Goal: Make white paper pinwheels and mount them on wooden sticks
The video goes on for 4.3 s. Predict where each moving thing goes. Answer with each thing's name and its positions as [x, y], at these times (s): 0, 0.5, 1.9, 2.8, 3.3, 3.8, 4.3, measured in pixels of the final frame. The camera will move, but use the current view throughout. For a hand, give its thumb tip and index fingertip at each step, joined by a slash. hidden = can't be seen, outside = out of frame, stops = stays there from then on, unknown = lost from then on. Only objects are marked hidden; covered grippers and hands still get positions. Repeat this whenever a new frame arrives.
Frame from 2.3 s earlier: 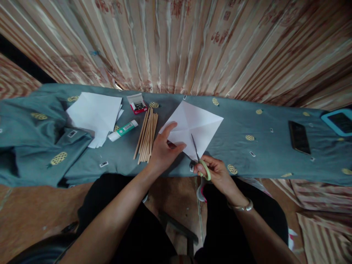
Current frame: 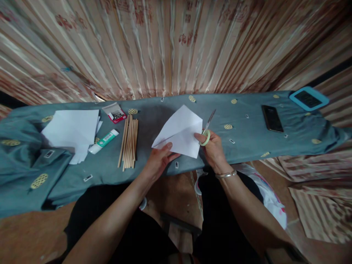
creased white paper square: [180, 132] [155, 123] [161, 127] [162, 126] [161, 126] [160, 126] [163, 128]
scissors with light green handles: [207, 130] [195, 150] [188, 160] stops
left hand: [172, 143]/[171, 140] [140, 126]/[141, 123] [146, 130]/[145, 123] [146, 130]/[144, 121] [144, 130]/[144, 122] [143, 130]/[143, 121] [148, 130]/[147, 125]
right hand: [194, 134]/[198, 135] [196, 155]/[186, 156] [189, 170]/[182, 168] [189, 171]/[182, 168] [187, 171]/[182, 169] stops

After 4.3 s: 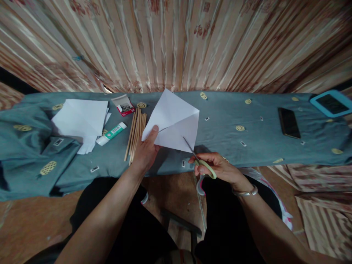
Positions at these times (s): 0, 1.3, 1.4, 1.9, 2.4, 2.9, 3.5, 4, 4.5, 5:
creased white paper square: [173, 124] [174, 126] [174, 126] [177, 128] [178, 129] [179, 129] [179, 129] [179, 129] [166, 121] [187, 152]
scissors with light green handles: [197, 158] [196, 157] [196, 157] [196, 157] [197, 157] [196, 156] [196, 157] [196, 157] [207, 160] [220, 135]
left hand: [158, 125]/[157, 119] [161, 127]/[160, 122] [162, 127]/[160, 123] [163, 129]/[165, 128] [165, 131]/[165, 130] [166, 130]/[166, 130] [167, 131]/[166, 130] [166, 131]/[166, 131] [151, 122]/[151, 119] [177, 142]/[175, 144]
right hand: [195, 171]/[189, 166] [194, 170]/[189, 165] [194, 170]/[189, 166] [193, 170]/[191, 168] [192, 171]/[191, 168] [191, 171]/[187, 165] [191, 172]/[188, 166] [191, 172]/[188, 167] [208, 173]/[200, 167] [208, 146]/[209, 136]

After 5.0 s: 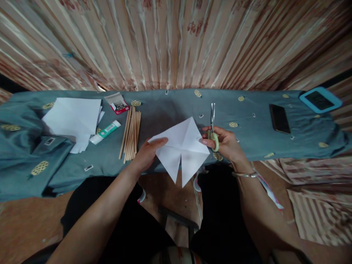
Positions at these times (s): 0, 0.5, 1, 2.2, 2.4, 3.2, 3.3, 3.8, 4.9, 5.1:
creased white paper square: [181, 149] [189, 126] [170, 131] [156, 120] [156, 120] [154, 121] [154, 120] [154, 121] [158, 122] [163, 124]
scissors with light green handles: [212, 131] [215, 124] [195, 129] [181, 157] [181, 157] [180, 157] stops
left hand: [170, 139]/[169, 141] [154, 126]/[172, 130] [165, 134]/[162, 126] [143, 124]/[142, 113] [144, 125]/[143, 114] [144, 123]/[144, 116] [144, 123]/[143, 116] [143, 123]/[140, 116] [147, 126]/[144, 117] [151, 127]/[150, 119]
right hand: [201, 142]/[202, 133] [201, 130]/[205, 127] [180, 137]/[185, 130] [177, 167]/[177, 169] [177, 167]/[177, 169] [175, 166]/[177, 168] [175, 167]/[176, 167] [174, 167]/[176, 166] [175, 164]/[176, 164] [175, 163]/[176, 164]

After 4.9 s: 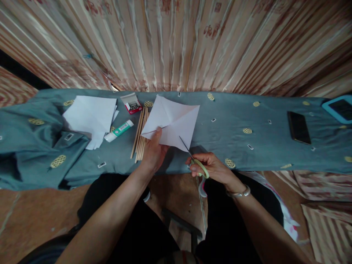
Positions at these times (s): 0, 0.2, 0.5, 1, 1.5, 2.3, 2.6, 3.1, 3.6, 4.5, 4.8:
creased white paper square: [172, 123] [177, 125] [177, 125] [178, 127] [181, 128] [181, 129] [181, 129] [180, 129] [173, 125] [195, 148] [195, 147]
scissors with light green handles: [193, 158] [193, 158] [193, 158] [193, 157] [194, 156] [194, 156] [194, 157] [194, 156] [198, 160] [228, 134] [222, 137]
left hand: [161, 126]/[159, 117] [165, 128]/[164, 120] [166, 128]/[166, 122] [167, 130]/[168, 123] [171, 131]/[170, 125] [171, 132]/[170, 126] [170, 132]/[171, 126] [171, 132]/[171, 126] [163, 127]/[164, 120] [184, 143]/[186, 144] [180, 134]/[185, 139]
right hand: [188, 168]/[187, 167] [189, 167]/[187, 167] [189, 166]/[187, 167] [188, 167]/[187, 166] [188, 166]/[187, 166] [187, 168]/[191, 167] [187, 167]/[192, 168] [186, 166]/[192, 167] [196, 172]/[192, 169] [220, 139]/[216, 136] [212, 143]/[211, 139]

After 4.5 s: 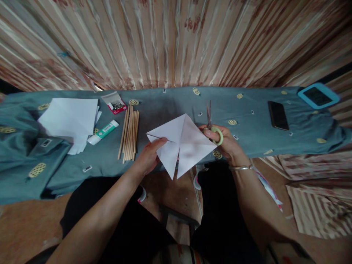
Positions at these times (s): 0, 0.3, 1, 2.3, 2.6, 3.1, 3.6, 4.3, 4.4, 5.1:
creased white paper square: [180, 144] [180, 142] [178, 121] [156, 120] [156, 120] [157, 121] [156, 120] [156, 120] [158, 121] [160, 123]
scissors with light green handles: [210, 127] [206, 131] [205, 127] [182, 153] stops
left hand: [169, 140]/[172, 141] [164, 131]/[171, 136] [172, 140]/[173, 138] [150, 125]/[153, 118] [153, 125]/[154, 119] [155, 124]/[155, 120] [152, 126]/[155, 120] [153, 126]/[154, 120] [155, 126]/[156, 121] [158, 128]/[159, 123]
right hand: [202, 133]/[200, 131] [196, 137]/[197, 133] [192, 128]/[195, 127] [180, 161]/[175, 165] [178, 161]/[175, 164] [179, 161]/[175, 163] [177, 162]/[175, 163] stops

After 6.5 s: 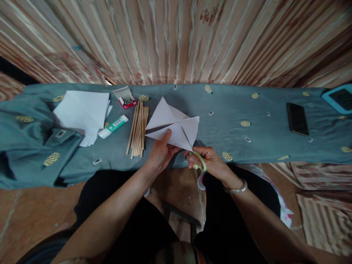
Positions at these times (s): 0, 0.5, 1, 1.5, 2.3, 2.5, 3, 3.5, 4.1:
creased white paper square: [174, 123] [174, 123] [174, 124] [170, 117] [173, 126] stops
scissors with light green handles: [193, 150] [193, 151] [193, 151] [219, 154] [220, 134] [219, 130] [219, 133] stops
green and white glue stick: [114, 127] [114, 127] [114, 127] [114, 127] [114, 127] [114, 127] [114, 127] [106, 133] [146, 126]
left hand: [173, 129]/[173, 127] [173, 129]/[174, 128] [172, 129]/[173, 128] [166, 122]/[169, 115] [181, 152]/[187, 149] [173, 146]/[177, 136] [179, 149]/[181, 136] [119, 118]/[124, 105] [131, 126]/[132, 117]
right hand: [185, 160]/[185, 159] [184, 161]/[186, 159] [184, 161]/[185, 160] [213, 164]/[212, 158] [222, 140]/[225, 134] [219, 135]/[218, 131] [190, 134]/[187, 128] [132, 125]/[123, 118] [142, 129]/[140, 127]

